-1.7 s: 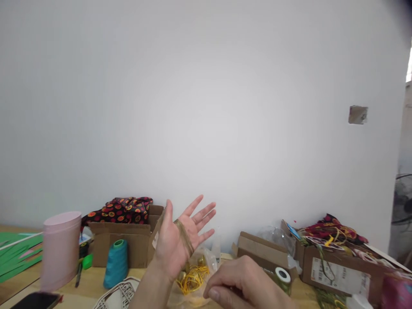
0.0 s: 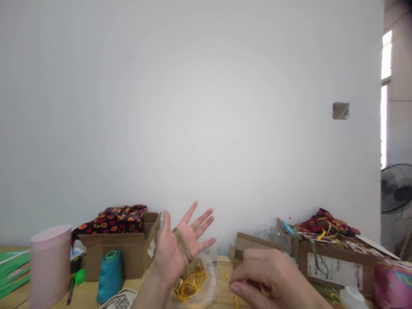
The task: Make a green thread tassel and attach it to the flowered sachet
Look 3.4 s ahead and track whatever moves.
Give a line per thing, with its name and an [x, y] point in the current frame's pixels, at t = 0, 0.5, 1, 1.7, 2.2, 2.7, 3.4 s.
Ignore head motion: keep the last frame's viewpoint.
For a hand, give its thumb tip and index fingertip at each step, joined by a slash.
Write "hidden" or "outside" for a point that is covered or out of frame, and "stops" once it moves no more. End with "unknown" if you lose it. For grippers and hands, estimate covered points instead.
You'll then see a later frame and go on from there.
olive green thread bundle: [183, 246] [227, 299] [188, 271] [198, 256] [191, 251] [188, 256] [188, 256]
left hand: [171, 209]/[197, 202] [222, 250]/[258, 270] [176, 220]/[213, 209] [188, 214]/[220, 212] [178, 213]/[198, 197] [173, 213]/[195, 195] [173, 213]/[194, 195]
right hand: [234, 283]/[230, 295] [237, 255]/[234, 264] [217, 277]/[217, 291] [223, 283]/[229, 305] [220, 273]/[217, 272] [213, 270]/[207, 276] [220, 270]/[223, 275]

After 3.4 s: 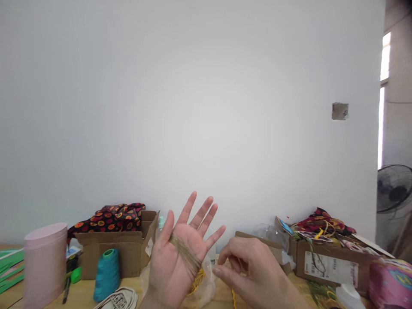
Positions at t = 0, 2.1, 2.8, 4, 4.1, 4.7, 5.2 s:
olive green thread bundle: [186, 255] [189, 276] [222, 274] outside [220, 293] [212, 265] [224, 299]
left hand: [171, 211]/[193, 194] [200, 220]/[213, 221] [222, 228]/[250, 240] [232, 255]/outside [216, 237]/[260, 295] [206, 222]/[237, 232] [221, 244]/[280, 303]

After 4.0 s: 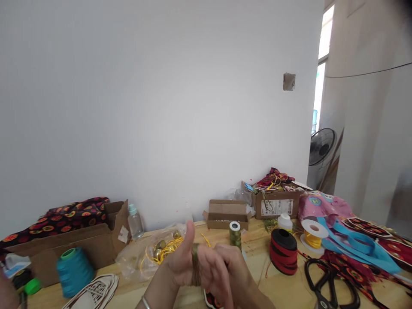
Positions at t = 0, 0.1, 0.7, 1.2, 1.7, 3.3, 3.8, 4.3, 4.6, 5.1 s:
olive green thread bundle: [196, 264] [187, 249] [179, 231] [186, 252] [158, 242] [161, 253] [143, 222] [188, 255] [192, 265] [153, 225]
left hand: [194, 218]/[225, 286] [180, 208]/[214, 238] [171, 198]/[203, 200] [182, 212]/[231, 239] [131, 203]/[187, 196] [132, 210]/[191, 218] [124, 196]/[159, 182] [191, 217]/[229, 255] unknown
right hand: [210, 254]/[206, 266] [205, 261]/[202, 272] [203, 256]/[200, 257] [193, 219]/[195, 222] [187, 247]/[188, 254] [190, 248]/[188, 256] [190, 261]/[212, 272] [203, 219]/[196, 231] [206, 202]/[203, 213] [190, 260]/[190, 266]

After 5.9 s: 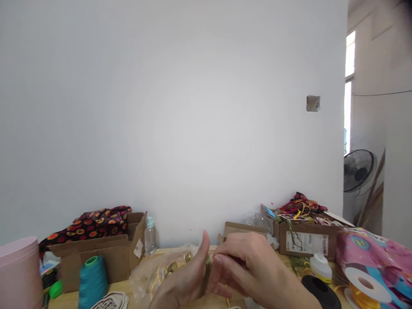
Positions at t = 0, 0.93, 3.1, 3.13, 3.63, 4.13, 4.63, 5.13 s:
olive green thread bundle: [207, 275] [168, 276] [135, 272] [137, 274] [173, 277] [183, 297] outside outside
left hand: [206, 231]/[245, 257] [174, 223]/[170, 239] [154, 211]/[171, 198] [156, 212]/[173, 199] [185, 219]/[206, 212] [178, 251]/[196, 237] [178, 264]/[196, 247] [177, 267]/[195, 249]
right hand: [221, 257]/[222, 273] [260, 230]/[268, 249] unknown

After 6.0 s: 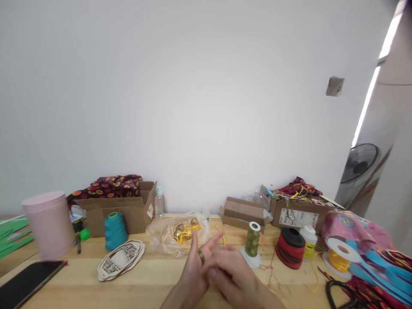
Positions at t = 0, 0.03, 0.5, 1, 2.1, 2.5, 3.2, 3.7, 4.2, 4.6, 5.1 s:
olive green thread bundle: [202, 257] [202, 256] [211, 288] [212, 294] [181, 252] [199, 257] [206, 281] [199, 299] [159, 246] [179, 252] [207, 282]
left hand: [200, 232]/[225, 232] [200, 232]/[228, 235] [211, 241]/[246, 262] [229, 264]/[248, 273] [174, 224]/[192, 213] [198, 231]/[218, 230] [201, 235]/[234, 252] [211, 254]/outside [152, 226]/[160, 210] [176, 225]/[185, 213] [206, 239]/[237, 256]
right hand: [215, 268]/[203, 273] [215, 262]/[203, 267] [213, 236]/[206, 235] [213, 238]/[209, 237] [206, 279]/[200, 282] [202, 268]/[205, 271] [207, 260]/[209, 261] [207, 260]/[208, 264] [208, 272]/[210, 282] [206, 265]/[204, 267] [208, 259]/[209, 259]

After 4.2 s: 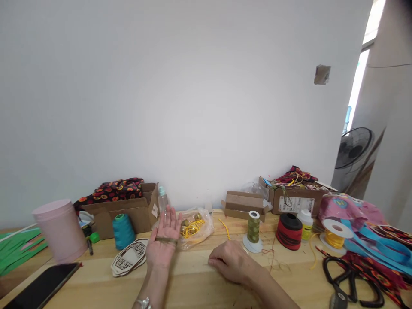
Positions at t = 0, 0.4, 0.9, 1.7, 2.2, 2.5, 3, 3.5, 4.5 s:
olive green thread bundle: [166, 241] [185, 244] [213, 268] [205, 285] [166, 243] [163, 242] [195, 252] [199, 255] [214, 270]
left hand: [157, 224]/[164, 209] [180, 221]/[188, 210] [209, 231]/[238, 242] [225, 260]/[245, 290] [157, 223]/[164, 205] [155, 224]/[160, 207] [188, 222]/[200, 207] [186, 220]/[208, 207] [207, 229]/[240, 241]
right hand: [213, 260]/[216, 269] [210, 252]/[209, 255] [211, 247]/[214, 248] [212, 253]/[213, 257] [218, 239]/[216, 243] [233, 227]/[231, 232] [222, 231]/[215, 222] [200, 254]/[194, 252] [209, 252]/[213, 250]

